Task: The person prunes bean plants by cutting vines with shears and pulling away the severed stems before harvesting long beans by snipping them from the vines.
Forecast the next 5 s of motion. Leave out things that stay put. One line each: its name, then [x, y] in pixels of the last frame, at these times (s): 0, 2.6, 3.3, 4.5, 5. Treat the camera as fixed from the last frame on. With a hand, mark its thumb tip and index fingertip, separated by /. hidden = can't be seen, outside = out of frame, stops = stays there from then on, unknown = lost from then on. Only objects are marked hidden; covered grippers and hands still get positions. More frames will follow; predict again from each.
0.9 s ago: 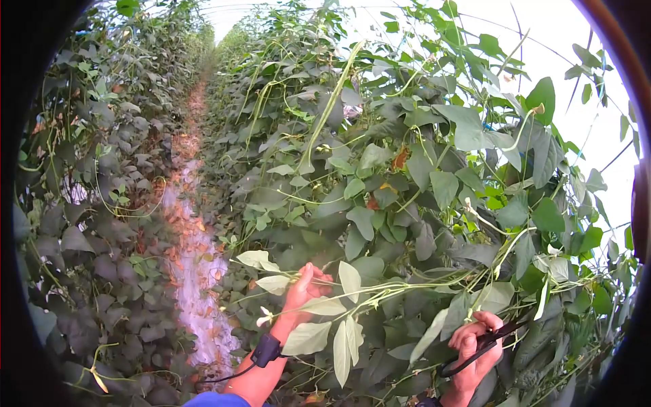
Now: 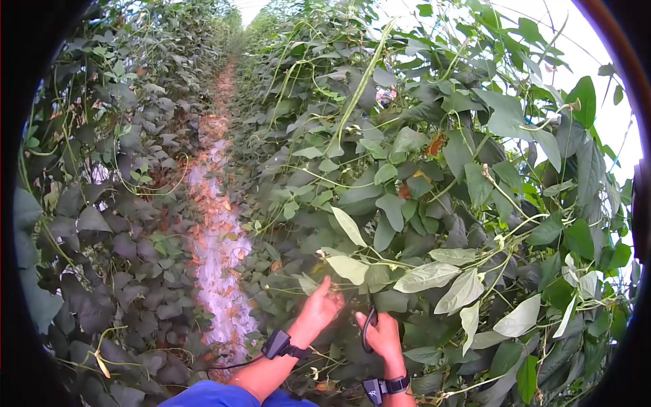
black shears: [369, 321] hidden [613, 225] hidden hidden
bean shoot with pale leaves: [427, 275] [443, 286] [443, 286] hidden hidden
left hand: [326, 278]/[333, 283] [398, 406]/[412, 404] [635, 205]/[634, 196] unknown

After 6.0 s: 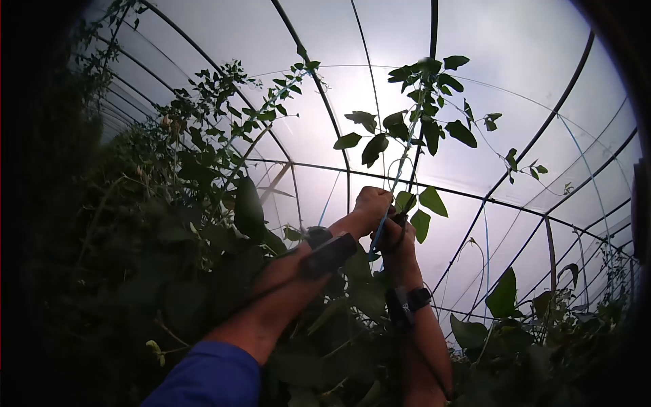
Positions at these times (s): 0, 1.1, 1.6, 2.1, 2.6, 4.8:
black shears: [403, 215] [420, 202] [428, 214] [428, 224] [398, 218] [433, 193]
left hand: [390, 192]/[394, 201] [398, 203]/[396, 212] [384, 218]/[380, 214] [383, 209]/[388, 213] [377, 218]/[379, 219] [404, 222]/[400, 222]
right hand: [389, 214]/[383, 218] [398, 196]/[397, 195] [415, 208]/[413, 207] [417, 220]/[415, 224] [382, 217]/[380, 218] [414, 186]/[420, 196]

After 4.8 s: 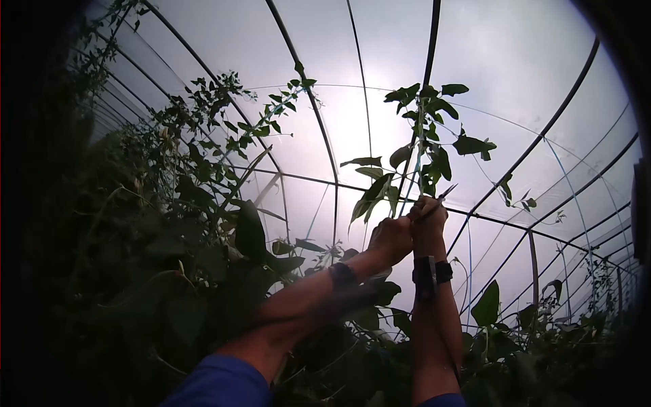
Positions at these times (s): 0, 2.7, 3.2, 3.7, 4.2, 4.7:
black shears: [435, 203] hidden hidden hidden [189, 248] [183, 249]
broad-leaved climbing bean vine: [422, 137] hidden hidden hidden hidden [411, 117]

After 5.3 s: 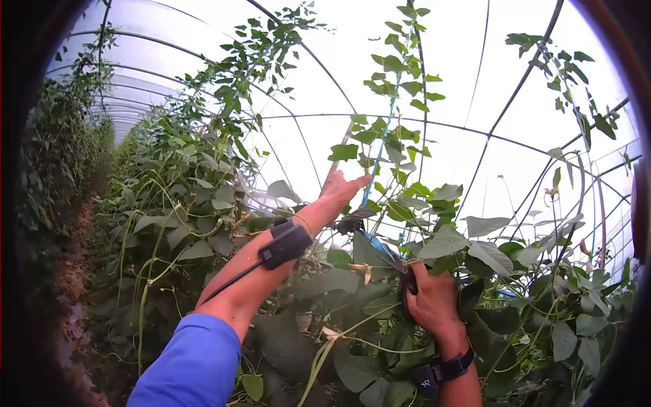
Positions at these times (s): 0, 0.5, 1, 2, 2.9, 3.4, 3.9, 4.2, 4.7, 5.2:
black shears: [406, 277] [412, 281] [412, 278] [443, 200] [417, 185] [421, 178] [425, 170] [390, 146] [385, 177] hidden
slender leafy climbing bean vine: [399, 97] [390, 86] [381, 75] [334, 72] [333, 59] [356, 54] [346, 52] [341, 50] [329, 53] [352, 47]
left hand: [369, 178]/[343, 174] [376, 164]/[379, 172] [360, 153]/[362, 154] [327, 201]/[332, 213] [312, 200]/[319, 215] [378, 148]/[383, 156] [364, 164]/[368, 175] [367, 166]/[378, 172] [362, 174]/[368, 186] [373, 203]/[379, 204]
right hand: [412, 286]/[414, 269] [410, 293]/[413, 264] [412, 291]/[413, 266] [412, 226]/[425, 218] [392, 195]/[396, 188] [372, 207]/[376, 185] [403, 169]/[405, 170] [367, 148]/[374, 143] [374, 203]/[371, 189] [376, 151]/[380, 155]

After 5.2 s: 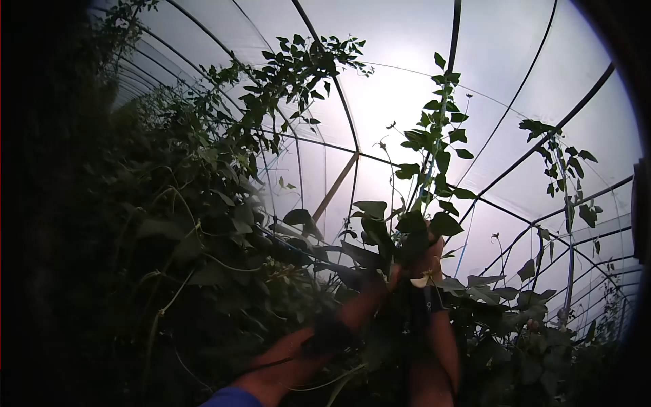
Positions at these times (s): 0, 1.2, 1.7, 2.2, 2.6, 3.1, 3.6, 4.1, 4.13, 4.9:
black shears: hidden [361, 263] [394, 265] [369, 288] [359, 302] outside outside outside [256, 397] [405, 267]
slender leafy climbing bean vine: [437, 137] [445, 154] stops
bunch of thin bean shoots: hidden [267, 307] [269, 334] [225, 368] [164, 378] [133, 368] [133, 380] [121, 398] [122, 401] hidden
left hand: [398, 261]/[400, 262] [341, 353]/[351, 361] [323, 350]/[332, 359] outside/[257, 350] [162, 361]/[173, 359] [138, 348]/[156, 355] [149, 364]/[159, 370] [135, 391]/[137, 394] [135, 394]/[136, 398] unknown
right hand: [416, 222]/[415, 224] [353, 272]/[351, 285] [380, 263]/[380, 274] [357, 288]/[356, 295] [347, 303]/[344, 306] outside/[236, 406] outside/[222, 401] outside/[231, 405] outside/[240, 396] [390, 263]/[395, 256]

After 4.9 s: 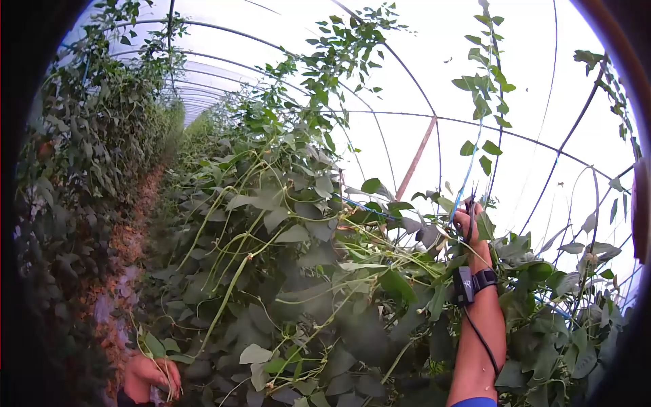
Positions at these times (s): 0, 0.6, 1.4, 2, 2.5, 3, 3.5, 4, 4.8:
black shears: [471, 218] [471, 204] [474, 203] [491, 203] [497, 172] [497, 180] [496, 183] [494, 188] [522, 198]
left hand: [173, 385]/[181, 385] [388, 182]/[393, 171] [456, 187]/[452, 193] [463, 180]/[463, 195] [470, 187]/[464, 196] [471, 195]/[466, 202] [471, 202]/[465, 208] [467, 216]/[460, 222] [454, 257]/[448, 256]
right hand: [455, 214]/[461, 207] [457, 207]/[460, 205] [458, 212]/[459, 209] [470, 209]/[477, 201] [483, 159]/[482, 166] [483, 165]/[487, 175] [483, 174]/[482, 180] [480, 186]/[479, 189] [516, 195]/[531, 193]

